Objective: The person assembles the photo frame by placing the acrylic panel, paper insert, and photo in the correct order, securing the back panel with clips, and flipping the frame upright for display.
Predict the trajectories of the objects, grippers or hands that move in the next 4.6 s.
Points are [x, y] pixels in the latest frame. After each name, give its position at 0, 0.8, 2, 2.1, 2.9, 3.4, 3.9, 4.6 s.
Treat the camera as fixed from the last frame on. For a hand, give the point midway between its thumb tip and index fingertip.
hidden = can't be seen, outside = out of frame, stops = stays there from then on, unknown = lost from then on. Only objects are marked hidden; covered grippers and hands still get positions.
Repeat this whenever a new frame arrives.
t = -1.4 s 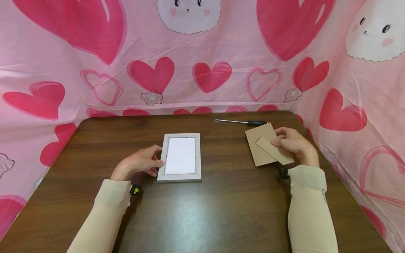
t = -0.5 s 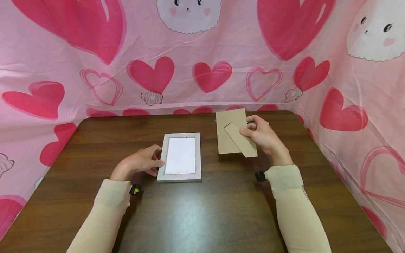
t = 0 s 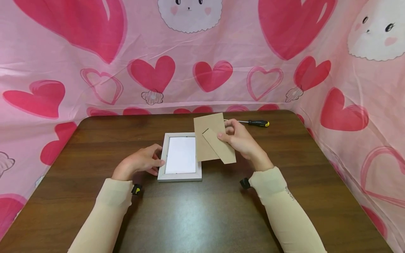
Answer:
brown cardboard back panel with stand: [211, 137] [185, 149] [180, 152] stops
right hand: [219, 131] [192, 142] [187, 146] stops

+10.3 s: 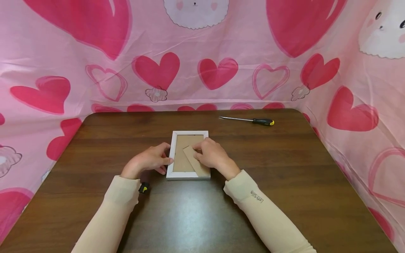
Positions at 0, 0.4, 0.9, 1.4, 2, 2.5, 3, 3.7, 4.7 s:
black and yellow screwdriver: [252, 121] [252, 121] [253, 121] [252, 122] [240, 125] [236, 128] [232, 130] stops
right hand: [193, 152] [230, 129] [263, 121] [259, 123] [241, 126] [235, 130] [233, 133] stops

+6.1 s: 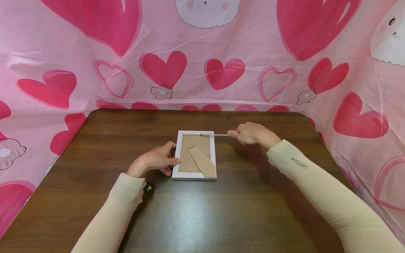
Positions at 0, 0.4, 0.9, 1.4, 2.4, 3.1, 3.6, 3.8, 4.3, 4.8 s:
black and yellow screwdriver: [234, 135] [233, 135] [233, 135] [230, 131] [222, 129] [219, 134] [217, 138] [218, 139] [218, 145] [218, 148]
right hand: [235, 138] [231, 135] [232, 138] [230, 133] [224, 133] [220, 137] [220, 142] [220, 144] [220, 151] [221, 154]

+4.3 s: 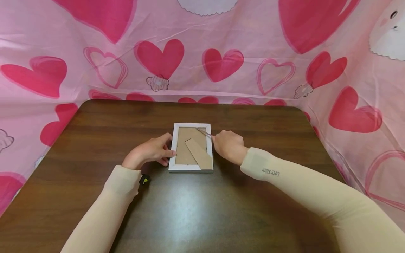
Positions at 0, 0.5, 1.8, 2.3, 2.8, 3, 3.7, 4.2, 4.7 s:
black and yellow screwdriver: [215, 138] [215, 141] [214, 141] [211, 137] [209, 137] [207, 136] [193, 123] [186, 118] [187, 120]
right hand: [217, 144] [218, 148] [214, 143] [208, 140] [206, 140] [205, 139] [191, 128] [181, 126] [181, 129]

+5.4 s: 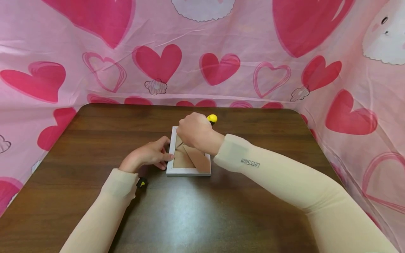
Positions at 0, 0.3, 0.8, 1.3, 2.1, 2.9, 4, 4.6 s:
black and yellow screwdriver: [197, 131] [201, 134] [205, 138] [208, 139] [206, 146] [206, 150] [207, 150] [218, 150]
right hand: [188, 135] [192, 137] [196, 141] [202, 145] [203, 148] [203, 153] [205, 154] [214, 155]

